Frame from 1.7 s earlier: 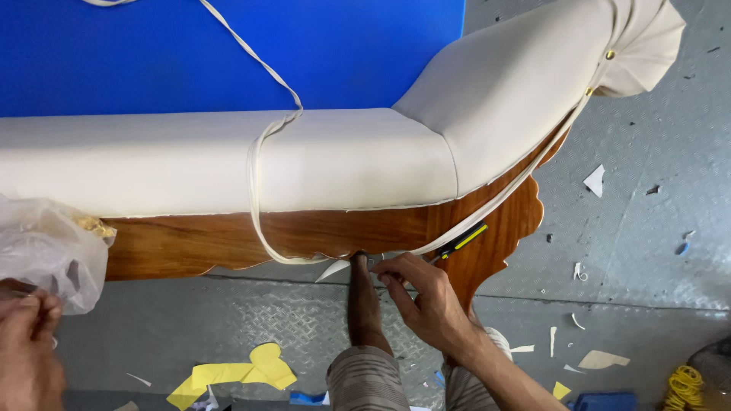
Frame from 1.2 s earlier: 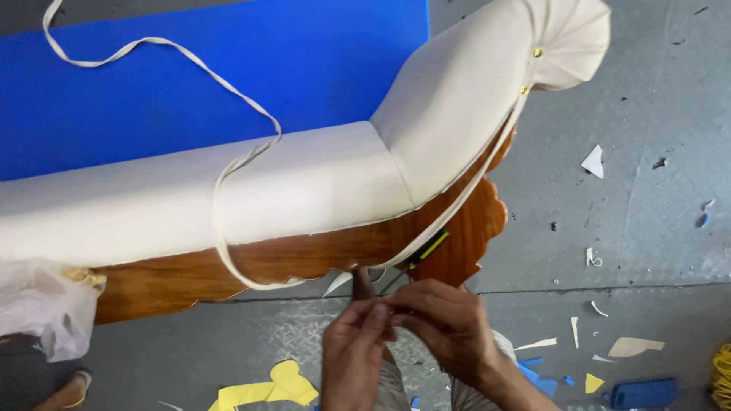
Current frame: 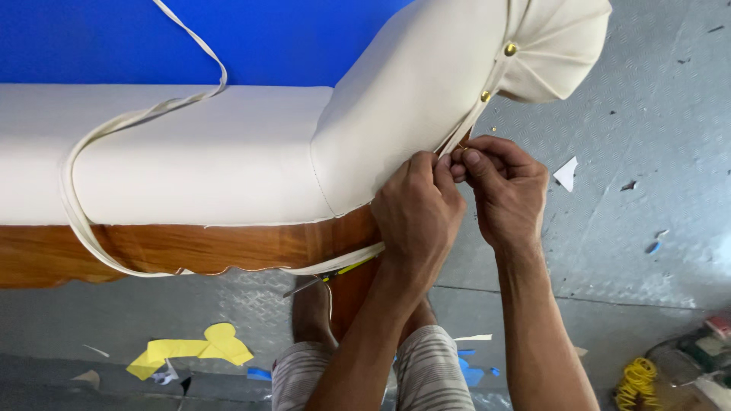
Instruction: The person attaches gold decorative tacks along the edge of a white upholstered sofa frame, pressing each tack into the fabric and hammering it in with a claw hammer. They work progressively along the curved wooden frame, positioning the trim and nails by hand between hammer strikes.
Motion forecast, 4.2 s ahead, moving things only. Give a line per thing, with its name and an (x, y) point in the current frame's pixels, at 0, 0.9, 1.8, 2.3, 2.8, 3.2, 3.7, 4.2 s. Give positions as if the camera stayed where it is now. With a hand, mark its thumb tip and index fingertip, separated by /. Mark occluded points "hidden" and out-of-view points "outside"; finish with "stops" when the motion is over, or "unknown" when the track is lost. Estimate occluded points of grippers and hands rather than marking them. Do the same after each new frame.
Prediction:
long white trim strip: (69, 177) (67, 173) (66, 169) (65, 173) (66, 169) (113, 164) (110, 173) (99, 175)
gold dome tack: (463, 146) (461, 145) (458, 141) (451, 143) (443, 144) stops
left hand: (445, 157)/(438, 171) (445, 156)/(436, 173) (445, 158)/(437, 170) (443, 158)/(432, 172) (430, 154)/(422, 173) (431, 154)/(420, 170) (402, 145)/(389, 161) (419, 150)/(403, 166)
right hand: (469, 154)/(466, 143) (468, 150)/(465, 139) (465, 146)/(467, 137) (460, 145)/(462, 137) (479, 204)/(483, 187) (428, 248)/(429, 247) (406, 211)/(432, 215) (434, 227)/(430, 230)

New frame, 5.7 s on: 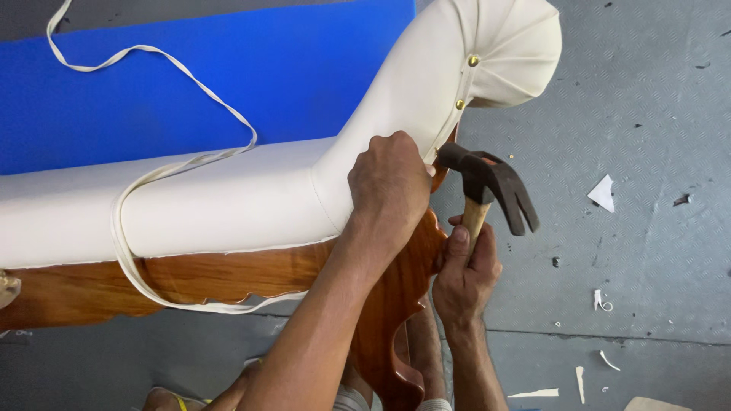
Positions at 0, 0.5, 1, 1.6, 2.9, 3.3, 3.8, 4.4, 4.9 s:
claw hammer with wooden handle: (480, 200) (489, 203) (490, 200) (500, 215) (498, 217) (473, 196) (492, 213) (470, 201) (542, 302)
left hand: (429, 167)/(410, 172) (433, 167)/(413, 181) (431, 169)/(415, 178) (431, 168)/(414, 179) (434, 166)/(415, 180) (434, 163)/(415, 176) (436, 168)/(416, 186) (437, 167)/(417, 184) (416, 199)/(402, 200)
right hand: (461, 226)/(451, 223) (471, 229)/(464, 225) (474, 226)/(469, 221) (479, 239)/(468, 227) (472, 229)/(469, 222) (455, 226)/(457, 226) (469, 228)/(470, 222) (456, 227)/(460, 217) (527, 311)/(520, 299)

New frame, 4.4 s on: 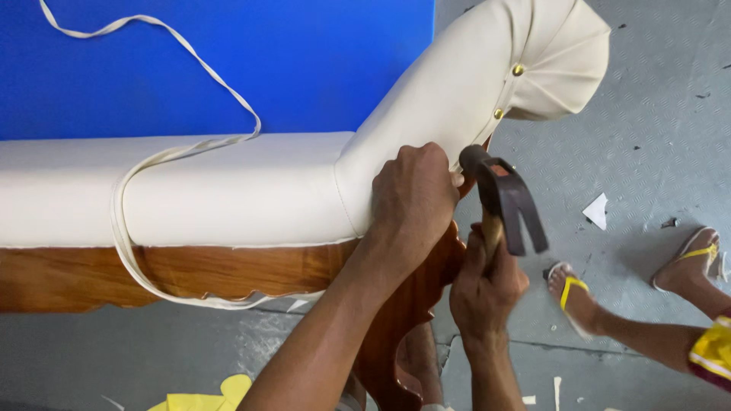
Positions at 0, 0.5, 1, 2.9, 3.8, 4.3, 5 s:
claw hammer with wooden handle: (496, 215) (559, 322) (389, 325) (36, 253) (42, 255) stops
long white trim strip: (118, 205) (116, 204) (119, 214) (119, 214) (119, 214) (129, 182) (128, 189)
gold dome tack: hidden hidden hidden outside (390, 333) (416, 273) (450, 192)
left hand: (464, 177)/(441, 192) (438, 207)/(422, 207) (251, 347)/(247, 346) outside (377, 315)/(368, 309) (435, 193)/(422, 193) (428, 197)/(420, 202)
right hand: (476, 239)/(480, 229) (540, 329)/(532, 316) (412, 346)/(410, 311) (77, 298)/(78, 277) (391, 349)/(396, 333) (441, 311)/(438, 295) (457, 197)/(451, 187)

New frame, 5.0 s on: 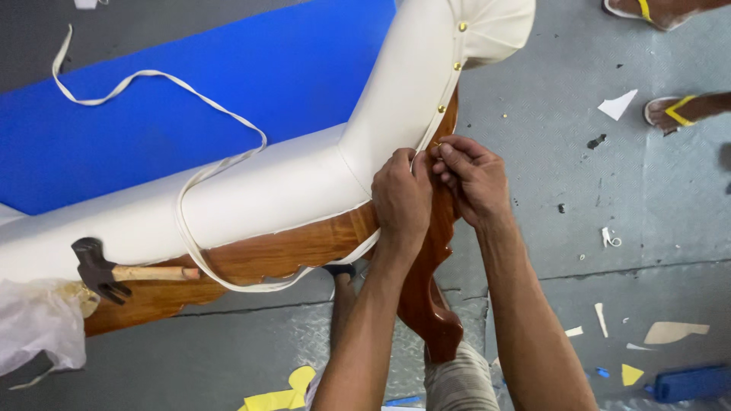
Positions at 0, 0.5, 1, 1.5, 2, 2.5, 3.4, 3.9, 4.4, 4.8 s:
long white trim strip: (180, 205) (182, 210) (183, 210) (182, 211) (183, 210) (183, 210) (182, 207) (185, 208) (190, 219) (182, 224)
left hand: (421, 152)/(416, 159) (435, 151)/(432, 154) (430, 151)/(435, 164) (431, 155)/(433, 166) (432, 157)/(434, 164) (432, 157)/(434, 166) (434, 160)/(438, 170) (433, 154)/(433, 169) (447, 150)/(447, 159) (420, 137)/(438, 139)
right hand: (446, 147)/(440, 140) (460, 146)/(454, 140) (451, 144)/(446, 137) (452, 146)/(445, 140) (453, 145)/(446, 141) (453, 147)/(447, 141) (441, 142)/(439, 138) (439, 141)/(439, 136) (472, 142)/(477, 128) (178, 282)/(165, 263)

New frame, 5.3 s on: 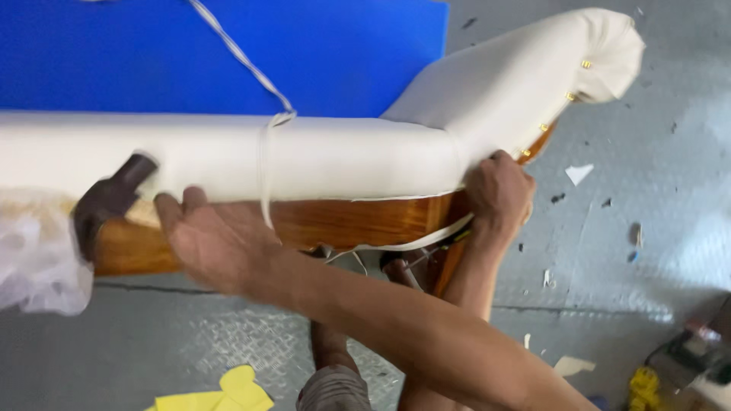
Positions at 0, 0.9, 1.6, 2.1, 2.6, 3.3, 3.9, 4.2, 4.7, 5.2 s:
claw hammer with wooden handle: (137, 210) (526, 201) (517, 209) (510, 200) (509, 195) (534, 206) (519, 197) (506, 192) (544, 202) (536, 216)
long white trim strip: (266, 160) (279, 131) (288, 127) (282, 129) (283, 128) (274, 131) (274, 130) (276, 131) (278, 131) (279, 137)
left hand: (530, 162)/(527, 173) (495, 164)/(488, 185) (495, 161)/(489, 184) (493, 162)/(488, 184) (494, 161)/(487, 181) (492, 161)/(482, 182) (494, 164)/(482, 181) (495, 163)/(483, 179) (493, 162)/(482, 183) (491, 181)/(472, 187)
right hand: (174, 218)/(158, 190) (519, 212)/(508, 204) (512, 213)/(500, 202) (499, 209)/(506, 195) (498, 208)/(506, 196) (522, 202)/(524, 193) (507, 204)/(516, 188) (494, 205)/(501, 191) (532, 200)/(537, 190) (522, 222)/(521, 212)

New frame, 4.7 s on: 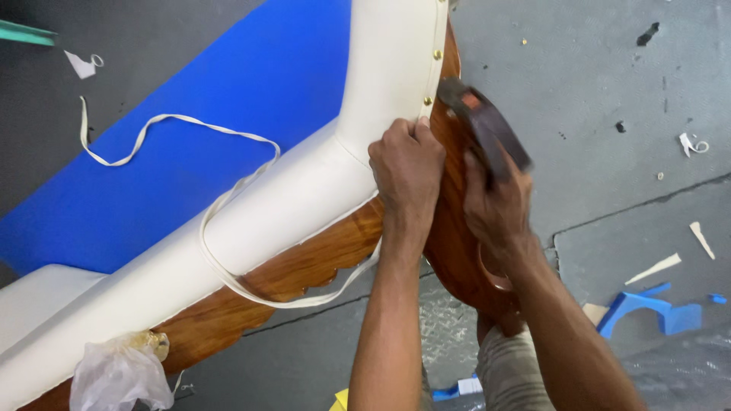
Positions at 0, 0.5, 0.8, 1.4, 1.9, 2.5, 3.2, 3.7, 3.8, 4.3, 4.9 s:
claw hammer with wooden handle: (488, 143) (503, 154) (477, 155) (287, 232) (303, 231) (303, 235) (291, 246) stops
long white trim strip: (203, 231) (204, 236) (223, 252) (223, 252) (223, 252) (223, 252) (223, 252) (209, 233) stops
gold dome tack: hidden hidden hidden hidden hidden hidden (471, 217) (449, 145) (439, 141) (435, 138) (433, 141)
left hand: (422, 122)/(426, 149) (423, 148)/(415, 161) (317, 268)/(307, 261) (159, 353)/(156, 345) (154, 351)/(150, 347) outside (431, 226)/(427, 223) (433, 145)/(423, 147) (433, 147)/(425, 144) (422, 148)/(424, 152) (421, 150)/(424, 152)
right hand: (470, 150)/(470, 135) (487, 170)/(484, 158) (467, 179)/(462, 173) (300, 237)/(283, 225) (308, 235)/(299, 222) (315, 246)/(301, 229) (480, 225)/(476, 216) (462, 147)/(456, 139) (452, 142)/(444, 133) (442, 138)/(436, 132) (441, 141)/(435, 134)

